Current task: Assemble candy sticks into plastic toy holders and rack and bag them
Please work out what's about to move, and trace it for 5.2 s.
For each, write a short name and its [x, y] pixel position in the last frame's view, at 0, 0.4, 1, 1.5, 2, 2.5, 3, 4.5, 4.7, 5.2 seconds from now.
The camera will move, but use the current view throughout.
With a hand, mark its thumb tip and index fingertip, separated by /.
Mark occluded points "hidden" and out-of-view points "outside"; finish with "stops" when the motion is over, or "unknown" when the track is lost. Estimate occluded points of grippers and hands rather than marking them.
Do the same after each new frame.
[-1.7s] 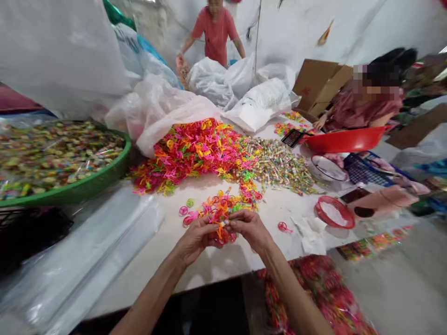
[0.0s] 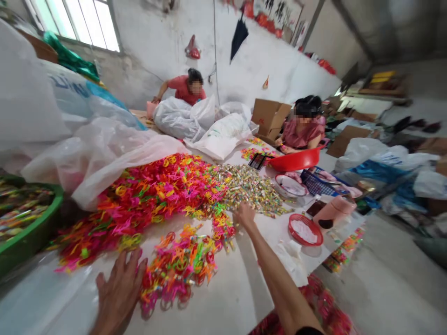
pink toy bike piece with green wheel: hidden hidden hidden [118, 274] [21, 315] stops
candy stick: hidden [237, 217] [222, 255] [191, 289] [200, 296] [181, 292] [178, 312] hidden hidden hidden
yellow toy bike with pink wheel: hidden hidden hidden hidden hidden [161, 285] [169, 319] hidden hidden hidden
pink toy bike with red wheels: hidden hidden hidden hidden hidden hidden hidden [135, 250] [162, 285] [171, 310]
candy stick: hidden hidden hidden hidden hidden hidden hidden [244, 238] [214, 267] [186, 295]
right hand: [239, 210]/[239, 207] [247, 219]/[244, 218] [222, 261]/[223, 256] [196, 291]/[198, 285] [202, 300]/[204, 294] [187, 295]/[187, 290] [185, 310]/[184, 306] [241, 233]/[241, 232] [216, 255]/[216, 252] [191, 286]/[195, 284]

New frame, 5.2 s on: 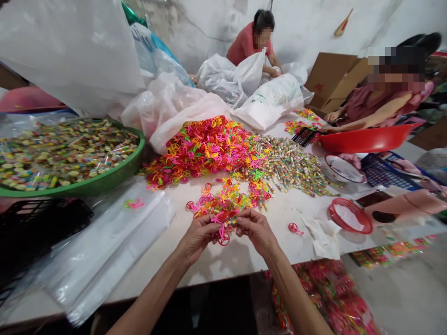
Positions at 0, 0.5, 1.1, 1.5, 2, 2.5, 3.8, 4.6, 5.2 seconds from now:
yellow toy bike with green wheel: hidden hidden hidden hidden [181, 195] [184, 224] [217, 241] [221, 244] hidden
candy stick: hidden hidden hidden hidden [275, 199] [221, 233] [226, 237] [229, 242] hidden
left hand: [223, 225]/[223, 223] [224, 230]/[223, 230] [190, 176]/[194, 177] [188, 176]/[189, 178] [183, 196]/[181, 186] [181, 221]/[179, 207] [219, 242]/[220, 231] [223, 246]/[222, 237] [212, 187]/[209, 190]
right hand: [239, 218]/[240, 219] [236, 227]/[235, 227] [260, 204]/[259, 201] [279, 188]/[276, 186] [275, 194]/[275, 195] [222, 226]/[225, 222] [231, 230]/[233, 234] [233, 237]/[233, 241] [250, 195]/[249, 193]

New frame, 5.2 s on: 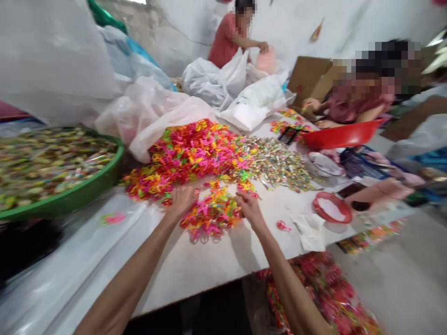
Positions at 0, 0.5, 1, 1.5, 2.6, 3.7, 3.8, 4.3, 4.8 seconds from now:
orange toy bike with pink wheel: hidden [190, 188] [218, 226] [218, 235] hidden hidden hidden hidden hidden
candy stick: hidden hidden [224, 223] [225, 233] hidden hidden hidden hidden hidden
green toy bike with pink wheels: hidden hidden hidden hidden [165, 209] [177, 237] [182, 240] [186, 246] [190, 252]
candy stick: hidden hidden hidden hidden hidden [193, 241] [193, 241] [196, 245] [199, 248]
left hand: [199, 192]/[197, 195] [194, 192]/[188, 187] [218, 227]/[213, 218] [218, 235]/[211, 227] [171, 211]/[162, 203] [181, 236]/[177, 229] [184, 242]/[180, 236] [188, 248]/[187, 239] [193, 249]/[190, 244]
right hand: [238, 197]/[237, 195] [268, 186]/[265, 183] [226, 221]/[230, 215] [223, 235]/[227, 230] unknown

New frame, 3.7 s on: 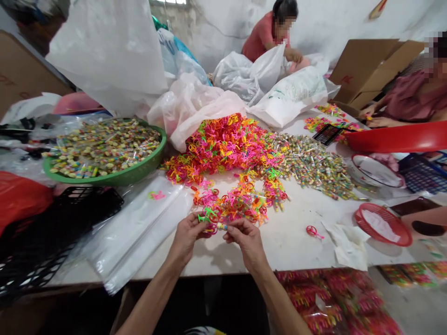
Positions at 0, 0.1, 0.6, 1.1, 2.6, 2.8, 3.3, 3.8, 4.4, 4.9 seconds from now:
green toy bike with pink wheels: [207, 221] [212, 224] [215, 230] [219, 236] hidden hidden hidden hidden hidden hidden
green toy bike with red and pink wheels: hidden hidden [210, 210] [210, 210] [218, 222] [246, 224] [217, 226] [227, 234] [231, 239] [233, 238]
candy stick: hidden hidden hidden hidden [304, 201] [267, 212] [259, 226] [236, 232] [239, 235] [241, 235]
left hand: [212, 220]/[208, 214] [214, 225]/[210, 220] [218, 232]/[216, 224] [222, 234]/[219, 229] [222, 214]/[218, 212] [251, 223]/[248, 216] [221, 223]/[218, 216] [229, 230]/[230, 226] [234, 236]/[237, 229] [235, 237]/[235, 232]
right hand: [229, 225]/[231, 225] [226, 224]/[227, 223] [229, 228]/[228, 227] [232, 234]/[232, 231] [307, 197]/[304, 195] [271, 213]/[271, 208] [262, 226]/[259, 226] [244, 222]/[245, 220] [246, 235]/[244, 229] [246, 240]/[246, 235]

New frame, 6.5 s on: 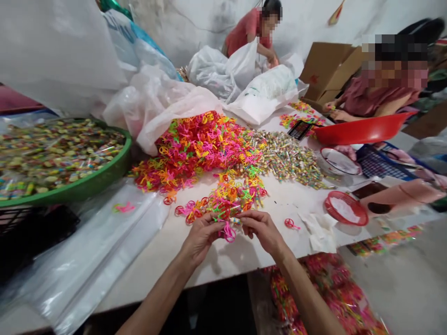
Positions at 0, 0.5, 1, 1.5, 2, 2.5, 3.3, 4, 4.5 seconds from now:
green toy bike with red and pink wheels: [225, 222] [224, 238] [214, 242] hidden hidden hidden hidden hidden hidden
candy stick: [235, 220] [232, 235] [222, 239] hidden hidden hidden hidden hidden hidden
pink toy wheel: hidden hidden hidden hidden hidden [182, 208] [178, 237] [186, 240] [186, 240]
candy stick: hidden hidden hidden hidden hidden hidden [208, 246] [195, 228] [196, 228]
yellow toy bike with red wheels: hidden hidden hidden hidden hidden hidden [189, 214] [181, 210] [184, 224]
left hand: [227, 223]/[226, 217] [226, 238]/[225, 231] [216, 241]/[216, 233] [200, 213]/[201, 204] unknown
right hand: [243, 221]/[238, 219] [237, 232]/[232, 230] [228, 238]/[225, 235] [229, 215]/[227, 210] [295, 180]/[290, 179] unknown

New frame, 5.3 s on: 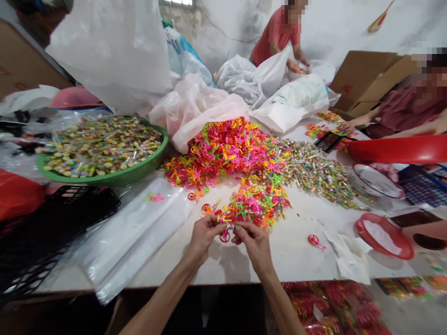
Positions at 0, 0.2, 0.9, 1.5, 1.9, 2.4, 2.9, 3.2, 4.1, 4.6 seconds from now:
orange toy bike with red wheels: [196, 195] [196, 195] [210, 194] [210, 210] [221, 220] [231, 242] [237, 241] [238, 240] [235, 244] [229, 251]
candy stick: hidden hidden hidden [303, 197] [264, 212] [247, 221] [247, 234] [249, 230] [241, 243] [236, 253]
left hand: [227, 224]/[224, 221] [211, 202]/[213, 195] [206, 188]/[209, 186] [212, 210]/[213, 204] [226, 218]/[225, 214] [232, 230]/[235, 227] [237, 232]/[240, 231] [237, 232]/[242, 230] [236, 242]/[233, 242] [231, 247]/[231, 247]
right hand: [235, 225]/[232, 223] [244, 213]/[241, 204] [312, 183]/[312, 180] [305, 198]/[306, 199] [270, 214]/[267, 209] [254, 224]/[252, 217] [240, 234]/[242, 232] [246, 231]/[240, 231] [248, 242]/[244, 243] [242, 244]/[237, 250]

